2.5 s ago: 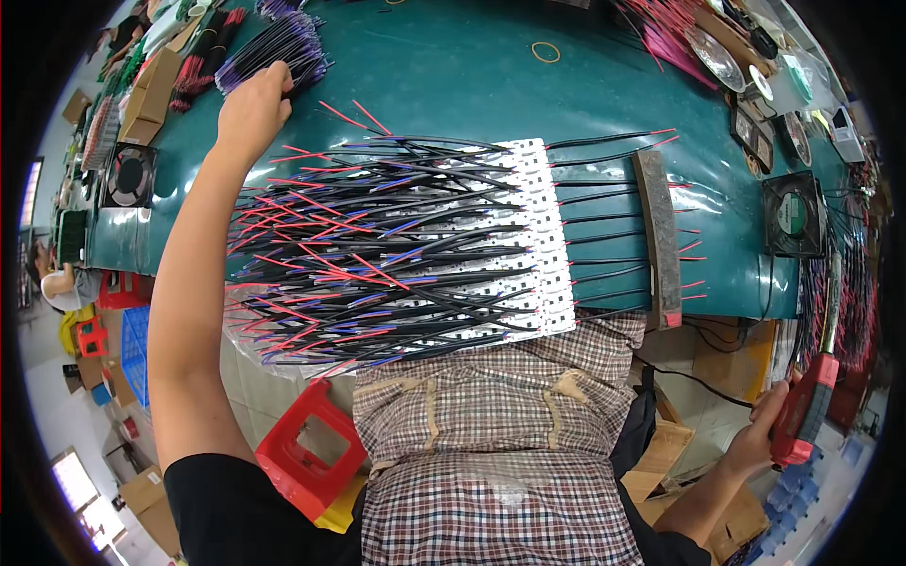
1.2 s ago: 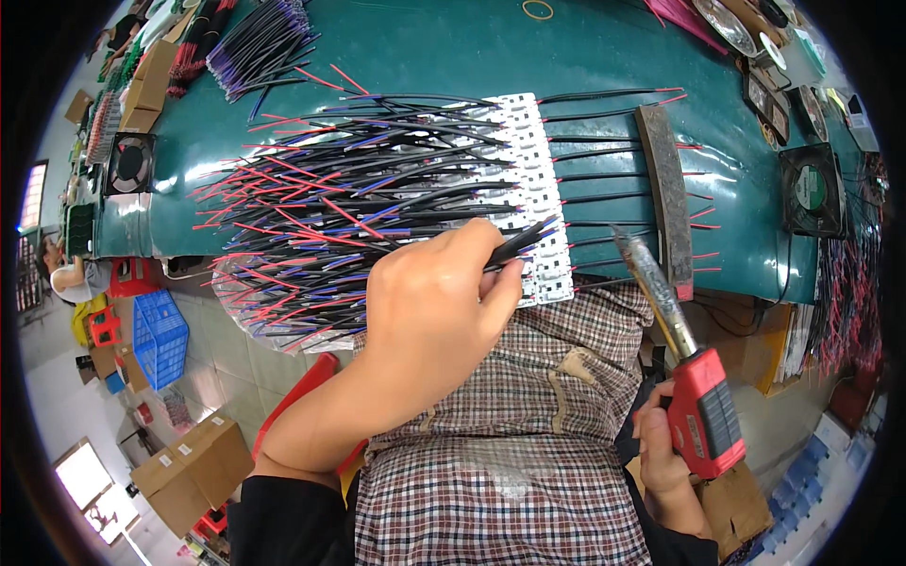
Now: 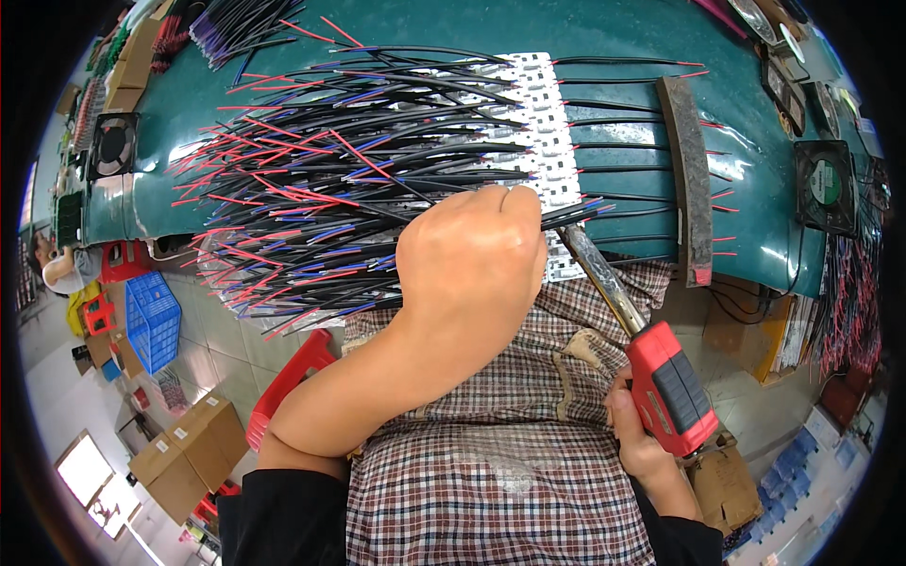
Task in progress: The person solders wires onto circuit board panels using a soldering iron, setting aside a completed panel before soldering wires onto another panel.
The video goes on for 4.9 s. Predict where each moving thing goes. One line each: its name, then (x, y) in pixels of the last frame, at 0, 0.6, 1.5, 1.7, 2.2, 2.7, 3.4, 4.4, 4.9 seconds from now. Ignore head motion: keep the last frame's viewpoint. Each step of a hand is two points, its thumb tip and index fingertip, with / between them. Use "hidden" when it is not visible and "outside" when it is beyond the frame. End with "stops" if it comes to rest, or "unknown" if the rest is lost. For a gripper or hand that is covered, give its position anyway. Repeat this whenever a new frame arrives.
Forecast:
red soldering iron gun: (661, 368) (657, 368) (658, 373) (656, 378) (665, 383) (653, 377) (668, 389) (683, 404) (660, 390)
small bunch of blue-tipped black wires: (545, 222) (548, 224) (546, 213) (549, 217) (557, 216) (557, 218) (556, 221) (534, 240) (541, 243)
left hand: (531, 232)/(520, 226) (531, 234)/(522, 226) (533, 228)/(521, 221) (531, 230)/(517, 224) (534, 231)/(523, 225) (531, 234)/(519, 229) (531, 237)/(520, 230) (524, 249)/(517, 244) (535, 250)/(522, 249)
right hand: (603, 399)/(612, 377) (602, 401)/(607, 384) (603, 404)/(612, 390) (597, 408)/(605, 392) (607, 406)/(615, 394) (597, 406)/(604, 390) (605, 410)/(612, 398) (618, 423)/(619, 408) (601, 417)/(609, 404)

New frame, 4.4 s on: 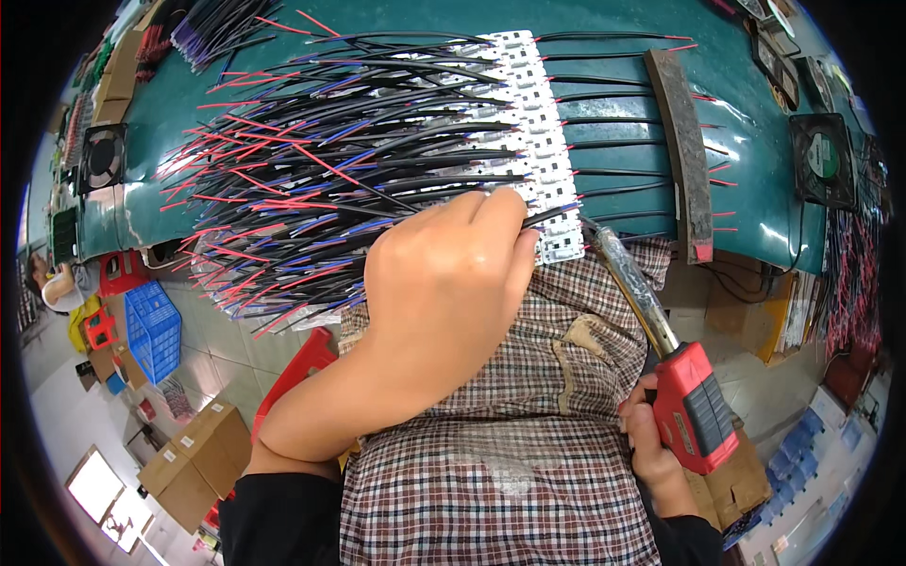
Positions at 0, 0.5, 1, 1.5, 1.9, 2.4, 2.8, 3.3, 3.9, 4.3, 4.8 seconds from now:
red soldering iron gun: (689, 388) (665, 374) (659, 372) (657, 374) (654, 371) (665, 378) (662, 375) (660, 375) (661, 376) (657, 373) (676, 379)
small bunch of blue-tipped black wires: (527, 222) (534, 225) (538, 222) (540, 223) (541, 224) (544, 221) (541, 211) (551, 218) (558, 221) stops
right hand: (624, 410)/(624, 394) (606, 405)/(613, 391) (603, 404)/(609, 389) (605, 400)/(612, 386) (603, 402)/(611, 385) (607, 403)/(620, 391) (606, 401)/(616, 390) (607, 402)/(614, 391) (606, 401)/(616, 385) (604, 398)/(614, 382) (614, 402)/(625, 388)

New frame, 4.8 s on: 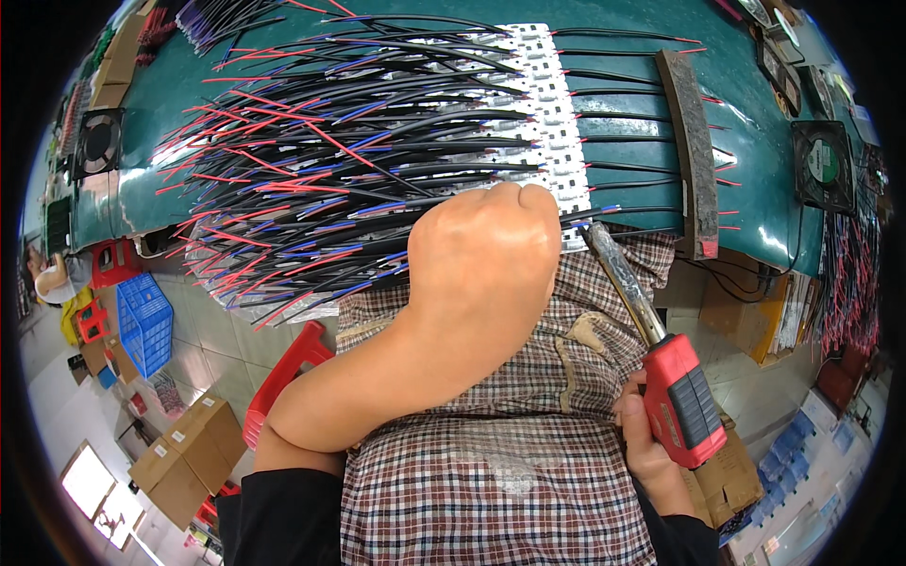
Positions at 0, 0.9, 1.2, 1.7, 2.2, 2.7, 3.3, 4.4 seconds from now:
red soldering iron gun: (677, 381) (697, 385) (682, 395) (664, 382) (658, 378) (663, 389) (656, 385) (683, 386)
small bunch of blue-tipped black wires: (562, 218) (555, 207) (548, 248) (547, 252) (548, 251) (551, 255) (555, 260) (554, 267)
left hand: (534, 234)/(524, 233) (540, 221)/(551, 191) (534, 246)/(531, 244) (535, 247)/(532, 246) (534, 250)/(530, 246) (531, 247)/(527, 246) (534, 256)/(533, 255) (531, 258)/(532, 258)
right hand: (614, 403)/(625, 389) (638, 407)/(647, 377) (618, 417)/(625, 403) (607, 410)/(615, 399) (603, 406)/(612, 395) (606, 411)/(619, 402) (605, 408)/(612, 399) (618, 406)/(624, 397)

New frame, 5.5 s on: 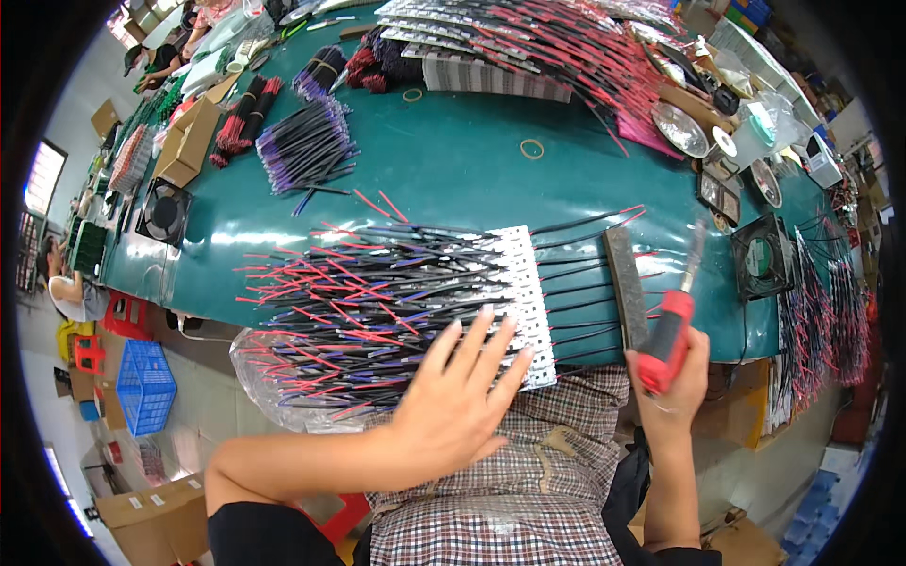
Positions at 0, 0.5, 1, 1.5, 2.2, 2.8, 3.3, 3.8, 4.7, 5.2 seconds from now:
red soldering iron gun: (668, 328) (676, 276) (862, 378) (801, 272) (814, 440) hidden (827, 321) (851, 432) (687, 274) (796, 309)
white circuit board panel with red and blue tipped wires: (432, 311) (430, 305) (435, 210) (635, 316) (714, 297) hidden (815, 320) stops
white circuit board panel with red tipped wires: (488, 17) (488, 17) (488, 17) (488, 17) (488, 17) (488, 17) (496, 15) (499, 21) (491, 290) (558, 284)
dark metal bar weight: (627, 287) (655, 258) (667, 285) (667, 285) (667, 285) (667, 285) (667, 285) (667, 285) (667, 285) (754, 280)
left hand: (499, 423)/(521, 344) (449, 370)/(486, 331) (332, 153)/(321, 118) (562, 231)/(573, 234) (692, 190)/(693, 199) (590, 151)/(585, 116) (397, 52)/(404, 15) (399, 27)/(406, 21) (415, 386)/(430, 365) (493, 388)/(506, 356)
right hand: (640, 353)/(682, 325) (658, 303)/(691, 285) (815, 323)/(841, 308) (758, 367)/(719, 305) (736, 456)/(788, 413) unknown

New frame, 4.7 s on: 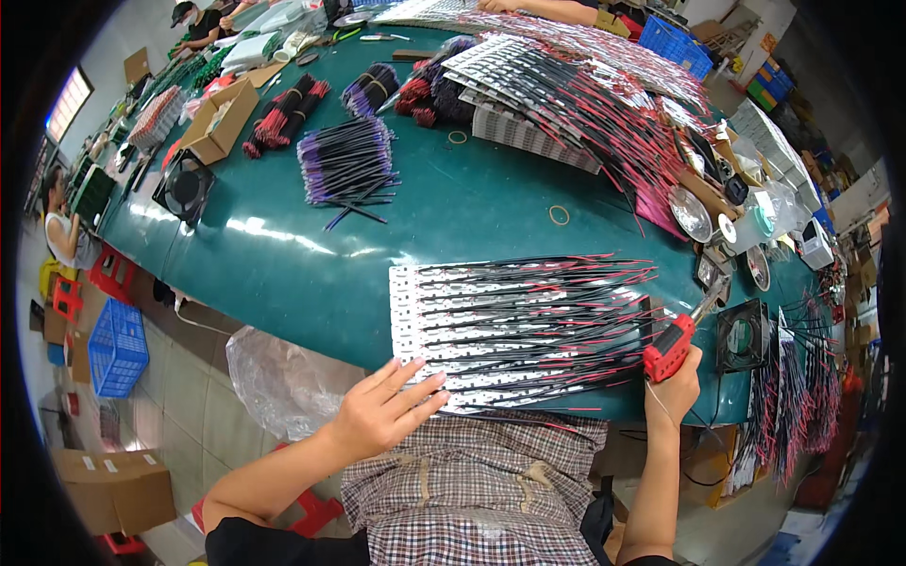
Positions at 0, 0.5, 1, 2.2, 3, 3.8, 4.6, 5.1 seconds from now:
red soldering iron gun: (671, 342) (763, 380) (639, 353) (629, 359) (607, 353) (632, 353) (617, 405) (589, 384)
white circuit board panel with red tipped wires: (503, 335) (559, 338) (560, 352) stops
dark metal bar weight: (646, 325) (728, 354) (611, 327) (602, 328) stops
thick bunch of blue-tipped black wires: hidden hidden hidden (447, 60) (365, 213) (366, 255) (443, 284) (456, 292)
left hand: (421, 412)/(441, 395) (488, 423)/(507, 396) (496, 260)/(512, 233) (433, 100)/(453, 73) (359, 229)/(363, 204) (366, 221)/(378, 213) (464, 290)/(447, 284) (472, 295)/(453, 291)
right hand: (653, 359)/(681, 346) (726, 377)/(757, 376) (614, 367)/(646, 349) (615, 372)/(640, 354) (605, 368)/(629, 354) (616, 371)/(648, 348) (568, 444)/(589, 399) (546, 413)/(550, 408)

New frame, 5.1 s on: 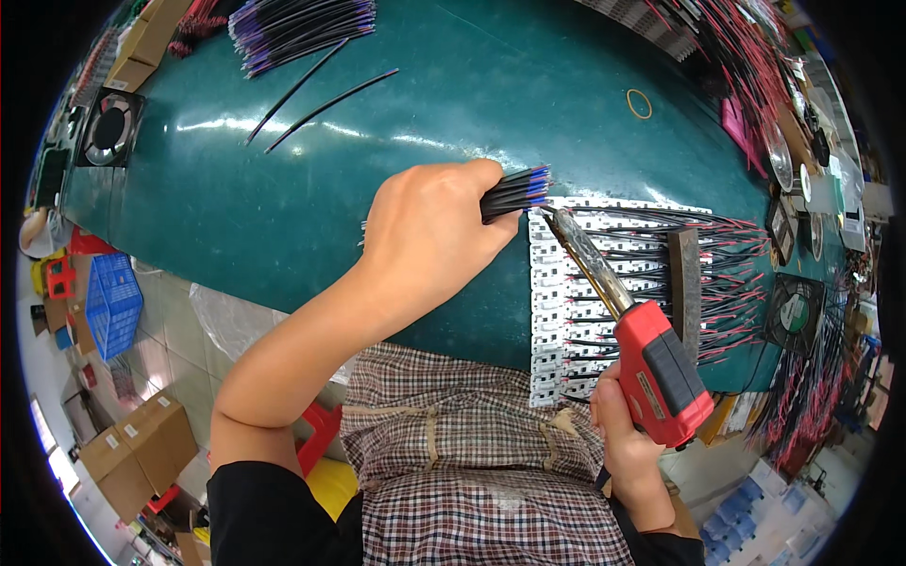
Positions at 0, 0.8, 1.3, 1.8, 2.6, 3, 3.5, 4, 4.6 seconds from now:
red soldering iron gun: (654, 354) (649, 347) (658, 354) (650, 356) (681, 368) (684, 382) (656, 375) stops
thick bunch of blue-tipped black wires: (484, 202) (482, 205) (483, 201) (486, 200) (489, 183) (478, 203) (478, 231) (482, 239) (481, 226)
left hand: (509, 207)/(479, 201) (518, 210)/(495, 197) (514, 207)/(496, 196) (513, 207)/(496, 193) (518, 193)/(492, 175) (511, 202)/(493, 182) (510, 229)/(492, 223) (517, 239)/(504, 225) (515, 229)/(501, 217)
right hand: (596, 382)/(601, 375) (590, 376)/(595, 374) (599, 378)/(606, 369) (593, 380)/(594, 383) (625, 383)/(619, 394) (620, 404)/(619, 396) (595, 398)/(600, 393) stops

